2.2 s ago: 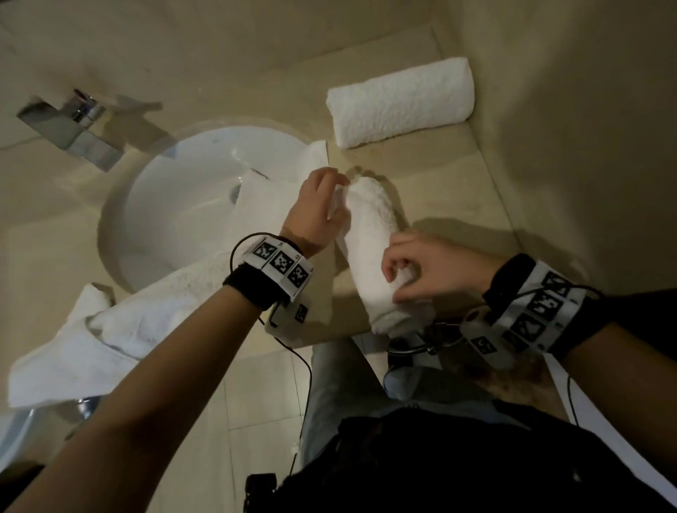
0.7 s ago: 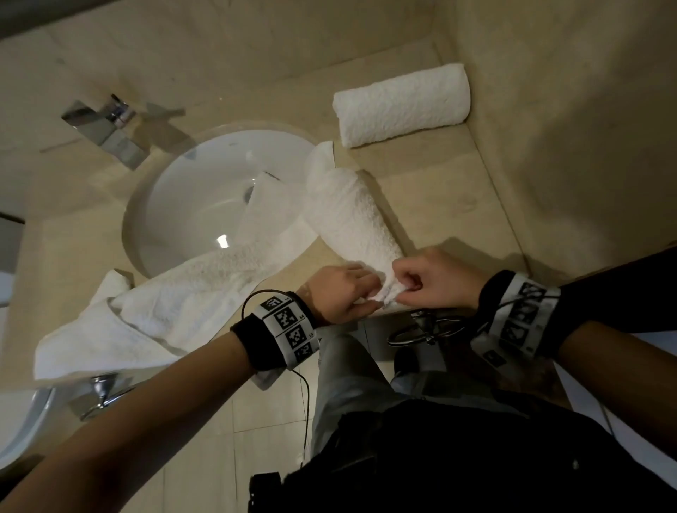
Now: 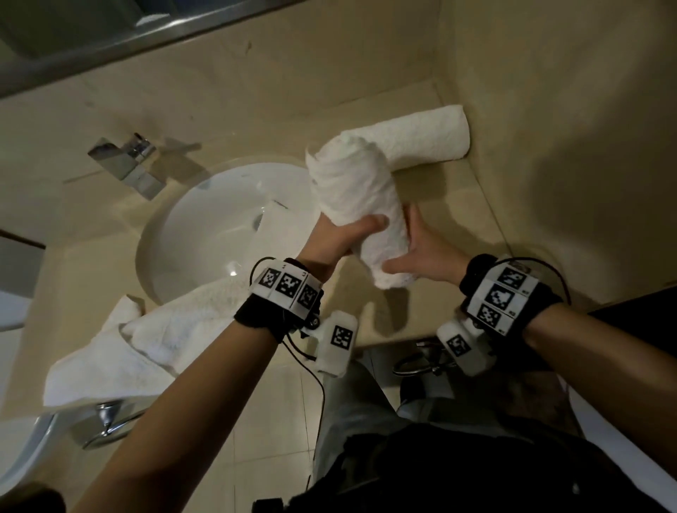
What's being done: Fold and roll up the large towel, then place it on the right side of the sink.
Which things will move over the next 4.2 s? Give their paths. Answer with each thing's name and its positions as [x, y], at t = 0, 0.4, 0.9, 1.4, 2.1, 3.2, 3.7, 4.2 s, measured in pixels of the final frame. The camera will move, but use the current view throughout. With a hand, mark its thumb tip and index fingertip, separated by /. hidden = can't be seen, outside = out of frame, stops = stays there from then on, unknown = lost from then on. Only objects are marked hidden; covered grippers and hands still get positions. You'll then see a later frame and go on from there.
rolled white towel: [363, 206] [392, 217] [381, 229] [375, 244] [384, 234] [384, 213] [369, 241] [381, 268]
left hand: [390, 223]/[369, 193] [410, 245]/[386, 181] [363, 189]/[356, 190] [351, 198]/[356, 213] [358, 210]/[367, 207] [336, 169]/[353, 164] [306, 210]/[322, 210] [342, 253]/[317, 244]
right hand: [380, 264]/[391, 207] [391, 246]/[402, 188] [382, 174]/[376, 170] [351, 179]/[348, 175] [367, 168]/[366, 167] [400, 138]/[381, 158] [377, 255]/[368, 224] [391, 283]/[384, 245]

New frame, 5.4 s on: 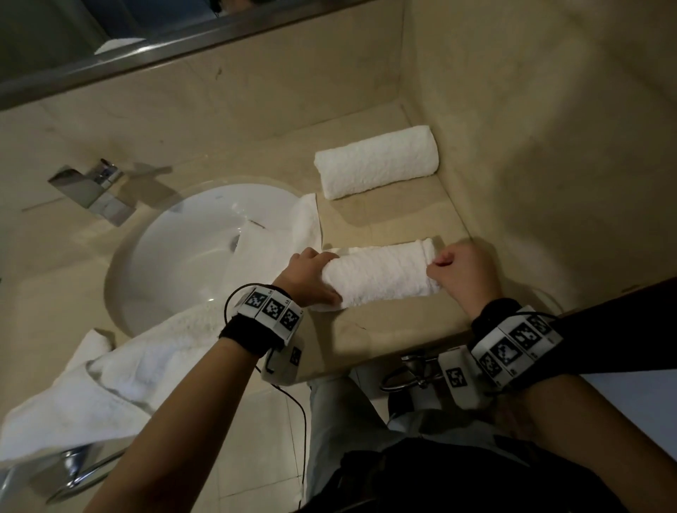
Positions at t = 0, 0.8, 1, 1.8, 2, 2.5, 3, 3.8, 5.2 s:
rolled white towel: [379, 273] [373, 274] [375, 276] [374, 275] [376, 276] [375, 277] [372, 273] [368, 258] [368, 258]
left hand: [339, 299]/[338, 254] [328, 302]/[321, 269] [332, 305]/[323, 265] [309, 263]/[303, 271] [308, 257]/[308, 270] [280, 282]/[286, 275] [311, 277]/[305, 282] [300, 243]/[297, 248] [301, 270]/[306, 265]
right hand: [436, 268]/[440, 275] [443, 273]/[440, 269] [431, 238]/[438, 251] [435, 233]/[432, 240] [441, 237]/[431, 235] [431, 240]/[421, 241] [434, 239]/[429, 237] [437, 229]/[433, 238] [439, 231]/[435, 239]

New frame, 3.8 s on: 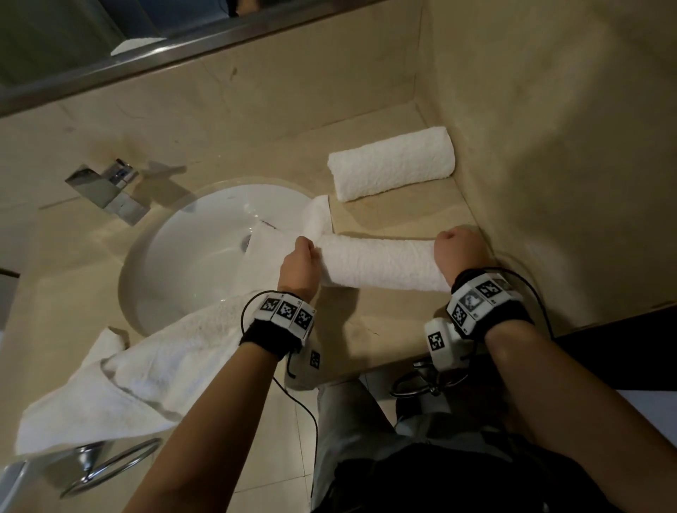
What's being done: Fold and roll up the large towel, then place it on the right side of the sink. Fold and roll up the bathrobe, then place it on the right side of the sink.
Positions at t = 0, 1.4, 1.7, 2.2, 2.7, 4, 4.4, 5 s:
rolled white towel: [381, 262] [382, 261] [382, 262] [386, 261] [382, 248] [402, 218] [406, 216] [396, 217]
left hand: [312, 246]/[310, 250] [313, 273]/[318, 268] [314, 252]/[317, 258] [314, 254]/[310, 248] [340, 237]/[317, 227] [357, 224]/[331, 206] [337, 237]/[343, 234] [213, 315]/[212, 303]
right hand: [453, 233]/[448, 242] [455, 236]/[450, 244] [457, 236]/[452, 243] [446, 238]/[449, 225] [439, 219]/[441, 236] [436, 215]/[443, 180] [426, 221]/[426, 187] [288, 289]/[275, 285]

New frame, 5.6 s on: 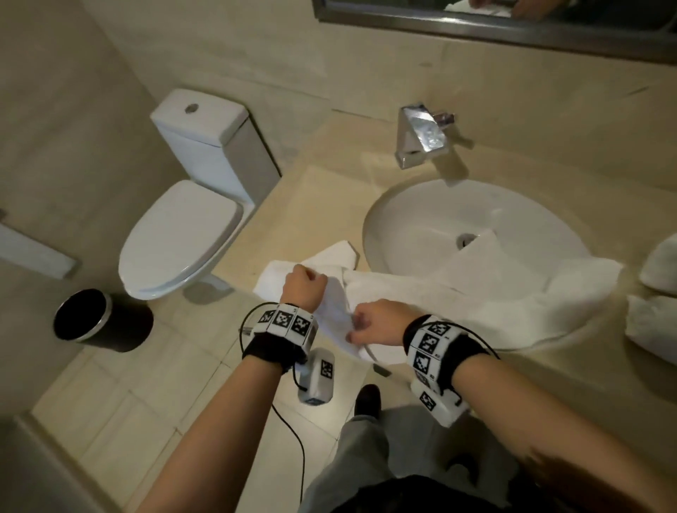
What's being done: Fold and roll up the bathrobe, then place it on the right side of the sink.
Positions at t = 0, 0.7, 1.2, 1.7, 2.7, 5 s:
white towel with red flower logo: [444, 301] [381, 283] [241, 168] [296, 218] [349, 245] [406, 189]
left hand: [321, 278]/[314, 280] [304, 278]/[317, 272] [226, 245]/[223, 239] [272, 270]/[283, 265] [307, 300]/[306, 310] [300, 124]/[291, 118]
right hand: [348, 338]/[359, 329] [334, 260]/[342, 252] [349, 120]/[350, 117] [374, 254]/[366, 256] [515, 305]/[509, 309] [593, 227]/[616, 233]

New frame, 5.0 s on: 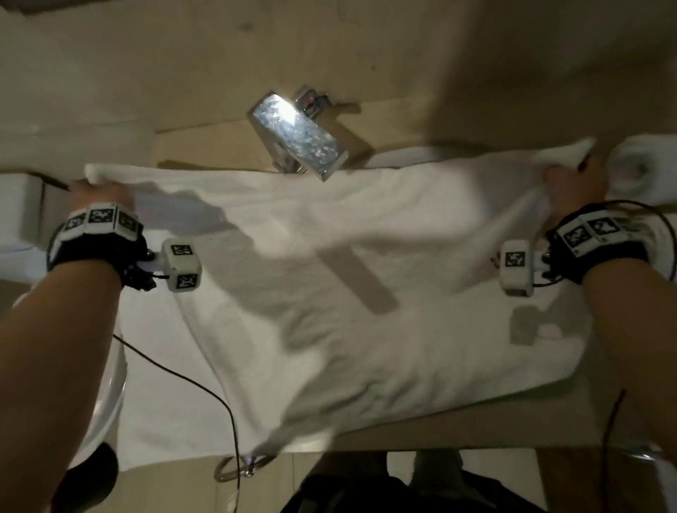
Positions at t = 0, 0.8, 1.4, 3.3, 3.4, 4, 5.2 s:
white towel with red flower logo: [338, 296] [321, 296] [313, 317] hidden outside [389, 422] [393, 423]
left hand: [116, 191]/[98, 184] [229, 321]/[203, 308] [200, 432]/[180, 438] unknown
right hand: [542, 162]/[561, 154] [494, 337]/[480, 317] [503, 338]/[505, 340] unknown

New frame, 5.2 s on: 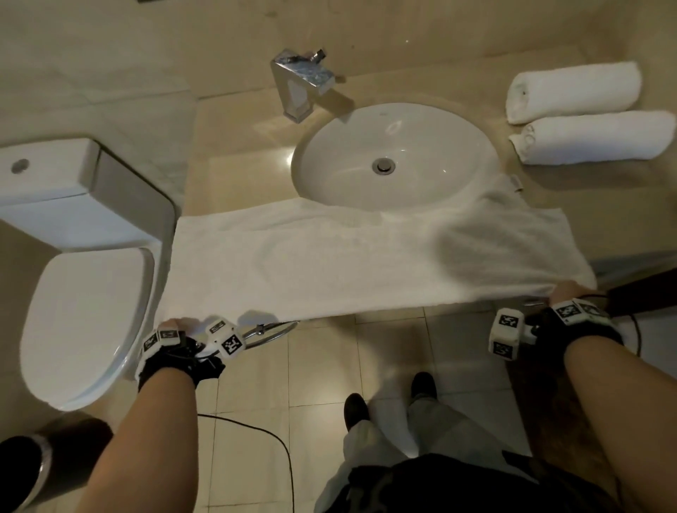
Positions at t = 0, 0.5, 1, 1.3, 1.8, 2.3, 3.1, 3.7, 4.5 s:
white towel with red flower logo: [370, 259] [367, 255] [373, 243] [317, 241] [296, 241] [299, 241] [336, 256] [387, 257] [388, 236]
left hand: [216, 330]/[201, 343] [176, 305]/[171, 313] [171, 249]/[173, 248] [190, 225]/[181, 224] [180, 236]/[190, 235] [184, 222]/[190, 231] [170, 215]/[158, 222] [413, 223]/[414, 220] [435, 237]/[437, 240]
right hand: [561, 282]/[557, 296] [492, 230]/[493, 217] [300, 219]/[293, 215] [205, 231]/[208, 220] [193, 206]/[193, 205] [186, 211]/[187, 209] [343, 229]/[345, 229] [475, 224]/[470, 220] [548, 210]/[566, 210]

